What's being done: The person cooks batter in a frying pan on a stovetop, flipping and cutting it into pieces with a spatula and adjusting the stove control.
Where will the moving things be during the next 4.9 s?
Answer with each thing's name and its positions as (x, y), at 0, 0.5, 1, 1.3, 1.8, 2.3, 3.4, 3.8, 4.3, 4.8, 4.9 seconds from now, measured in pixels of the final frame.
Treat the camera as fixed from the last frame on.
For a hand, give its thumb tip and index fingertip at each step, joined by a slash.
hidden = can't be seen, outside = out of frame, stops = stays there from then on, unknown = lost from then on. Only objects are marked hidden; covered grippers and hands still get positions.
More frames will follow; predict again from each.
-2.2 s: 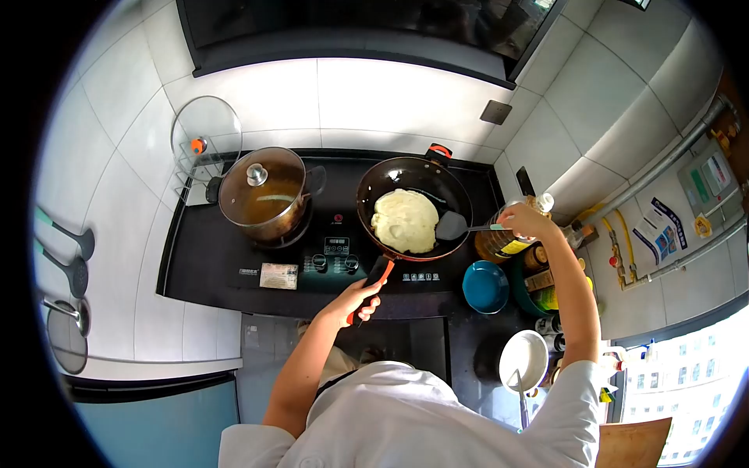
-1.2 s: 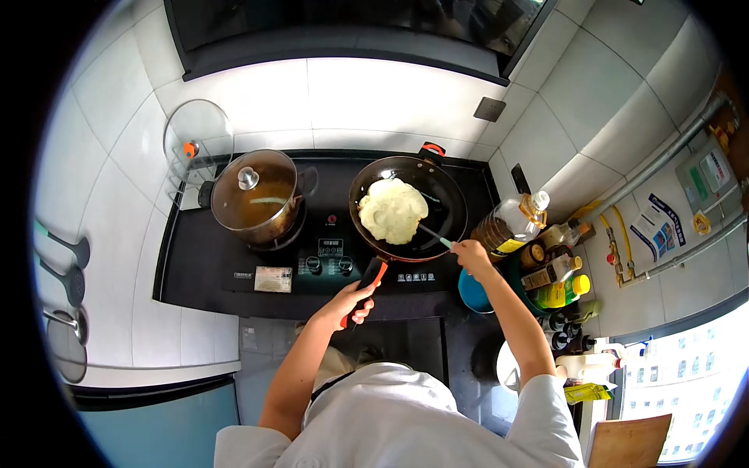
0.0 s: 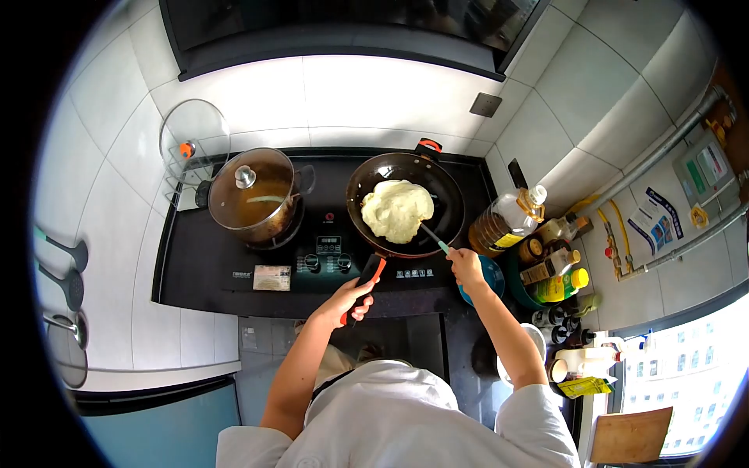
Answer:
spatula with mint-green handle: (429, 233) (430, 235) (421, 233) (424, 233) (416, 203) (439, 202) (418, 239) (447, 227) (452, 228) (448, 240) (457, 223)
pancake: (397, 211) (397, 212) (390, 206) (392, 207) (390, 199) (385, 197) (385, 197) (392, 195) stops
right hand: (450, 249)/(450, 259) (452, 251)/(452, 262) (442, 249)/(440, 258) (446, 254)/(444, 263) (449, 238)/(461, 237) (469, 231)/(479, 231) (456, 268)/(461, 268) (472, 254)/(470, 245) (488, 248)/(489, 246) (477, 281)/(474, 269) (482, 264)/(479, 251)

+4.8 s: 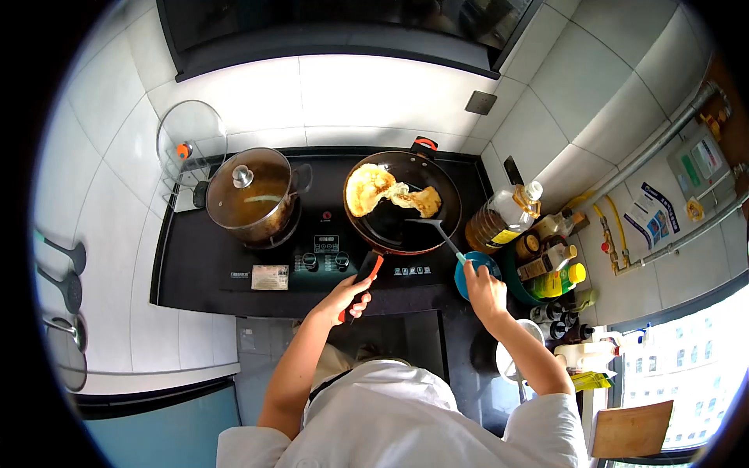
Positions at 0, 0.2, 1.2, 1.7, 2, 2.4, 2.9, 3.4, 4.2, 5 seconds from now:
spatula with mint-green handle: (445, 236) (453, 220) (457, 193) (430, 192) (451, 202) (443, 206) (433, 196) (450, 196) (440, 190) (445, 210)
right hand: (474, 277)/(471, 265) (479, 260)/(476, 247) (463, 230)/(466, 220) (453, 224)/(454, 215) (468, 234)/(470, 226) (460, 237)/(461, 230) (458, 224)/(459, 217) (473, 218)/(474, 210) (467, 223)/(467, 210) (471, 237)/(470, 229)

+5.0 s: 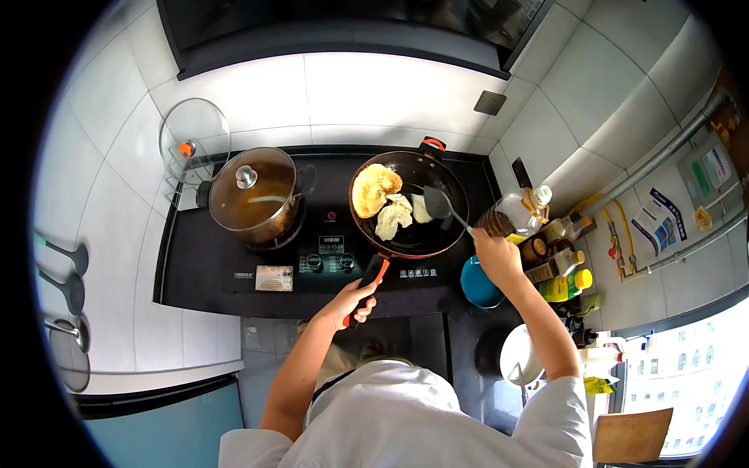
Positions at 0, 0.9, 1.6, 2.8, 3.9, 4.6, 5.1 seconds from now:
spatula with mint-green handle: (453, 214) (438, 197) (424, 198) (409, 159) (391, 148) (433, 203) (448, 215)
pancake: (384, 198) (388, 201) (385, 199) (386, 197) (388, 204) (390, 205) (396, 209)
right hand: (479, 243)/(479, 234) (467, 225)/(468, 211) (467, 228)/(450, 209) (451, 175)/(436, 162) (428, 136)/(413, 135) (494, 216)/(471, 206) (503, 228)/(485, 218)

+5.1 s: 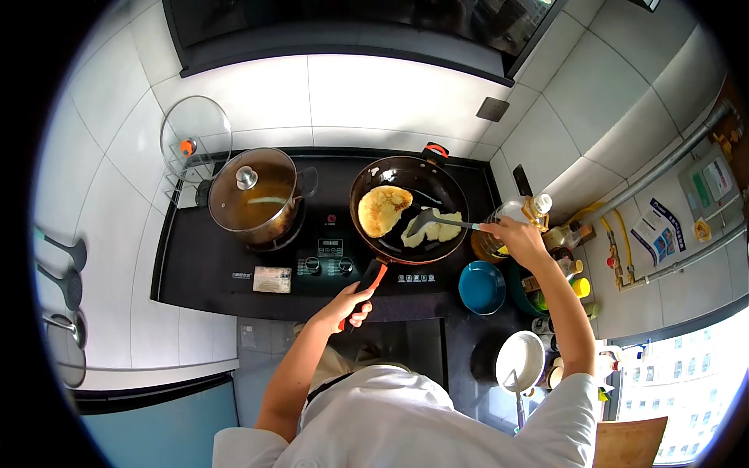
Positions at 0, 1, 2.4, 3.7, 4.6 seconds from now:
spatula with mint-green handle: (447, 222) (428, 203) (470, 222) (422, 249) (451, 239)
pancake: (396, 215) (412, 209) (399, 210) (391, 207) (397, 208)
right hand: (503, 236)/(485, 226) (479, 220)/(463, 209) (505, 229)/(502, 227) (453, 264)/(444, 261) (491, 268)/(489, 254)

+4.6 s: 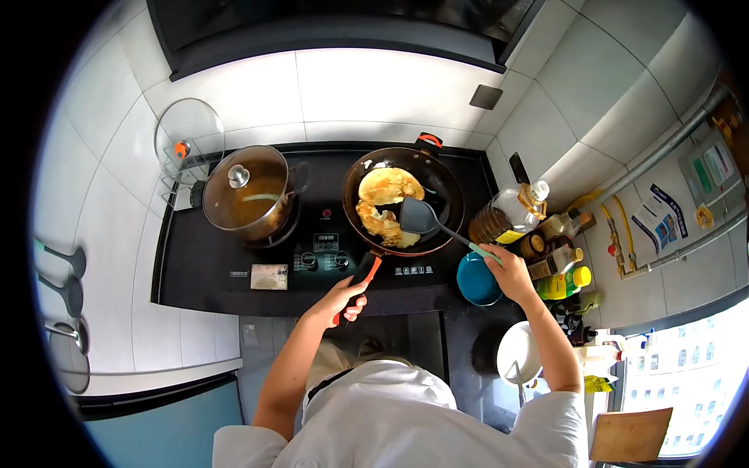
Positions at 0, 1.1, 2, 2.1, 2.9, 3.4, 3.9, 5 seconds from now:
spatula with mint-green handle: (445, 229) (472, 217) (467, 209) (465, 207) (449, 229) (450, 224) (461, 212) (444, 234)
left hand: (367, 282)/(371, 282) (341, 266)/(338, 249) (346, 281)/(339, 267) (346, 282)/(337, 266) (347, 290)/(336, 272) (346, 284)/(337, 266) (350, 289)/(339, 270) (359, 293)/(354, 273)
right hand: (487, 257)/(484, 243) (510, 252)/(509, 239) (502, 219)/(499, 212) (501, 220)/(498, 213) (496, 243)/(491, 238) (492, 241)/(488, 232) (493, 230)/(492, 226) (483, 241)/(476, 240)

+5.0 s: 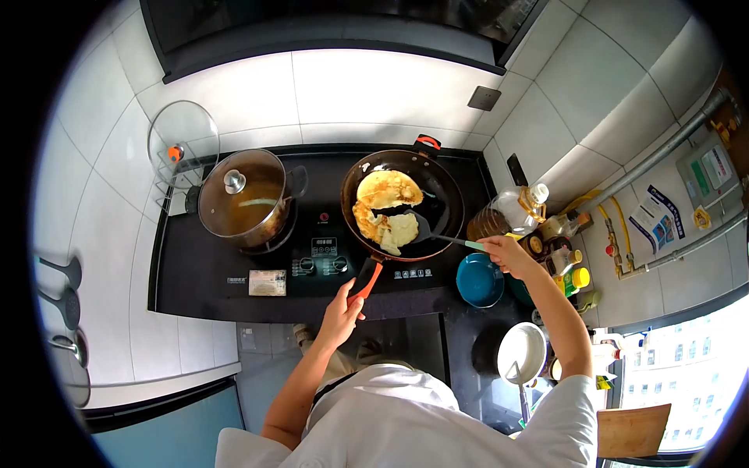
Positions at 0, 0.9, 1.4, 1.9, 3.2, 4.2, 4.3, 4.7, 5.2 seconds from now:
spatula with mint-green handle: (445, 239) (443, 241) (464, 231) (458, 218) (454, 222) (428, 220) (428, 216) (426, 227) (428, 218)
right hand: (484, 245)/(477, 244) (484, 266)/(476, 262) (496, 260)/(495, 250) (494, 263)/(494, 247) (493, 254)/(492, 242) (464, 257)/(463, 243) (465, 257)/(463, 242) (463, 264)/(460, 250) (466, 256)/(465, 242)

